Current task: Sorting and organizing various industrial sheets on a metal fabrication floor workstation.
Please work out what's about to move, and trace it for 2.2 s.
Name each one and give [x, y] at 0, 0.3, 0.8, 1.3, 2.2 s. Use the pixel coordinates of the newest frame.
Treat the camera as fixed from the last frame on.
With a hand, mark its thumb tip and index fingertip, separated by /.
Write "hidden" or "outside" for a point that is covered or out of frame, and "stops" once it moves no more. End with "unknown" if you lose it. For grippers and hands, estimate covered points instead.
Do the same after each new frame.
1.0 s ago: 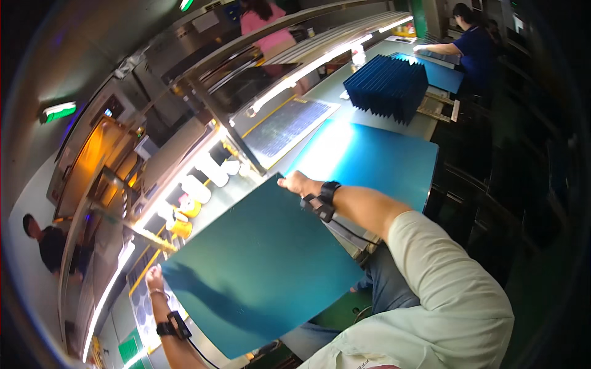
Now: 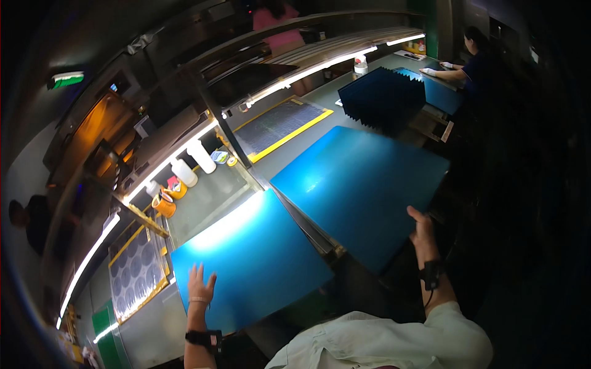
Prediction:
plain blue sheet: [360, 189] [382, 140] [344, 196] [337, 208] [347, 181]
transparent film with black printed pattern: hidden hidden [342, 193] [327, 195] [295, 228]
left hand: [215, 276]/[201, 264] [245, 211]/[289, 202] [304, 223]/[331, 214] [305, 220]/[330, 217] [219, 253]/[237, 250]
right hand: [411, 205]/[409, 202] [430, 200]/[430, 192] [353, 281]/[349, 268] [381, 186]/[379, 189] [406, 235]/[411, 216]

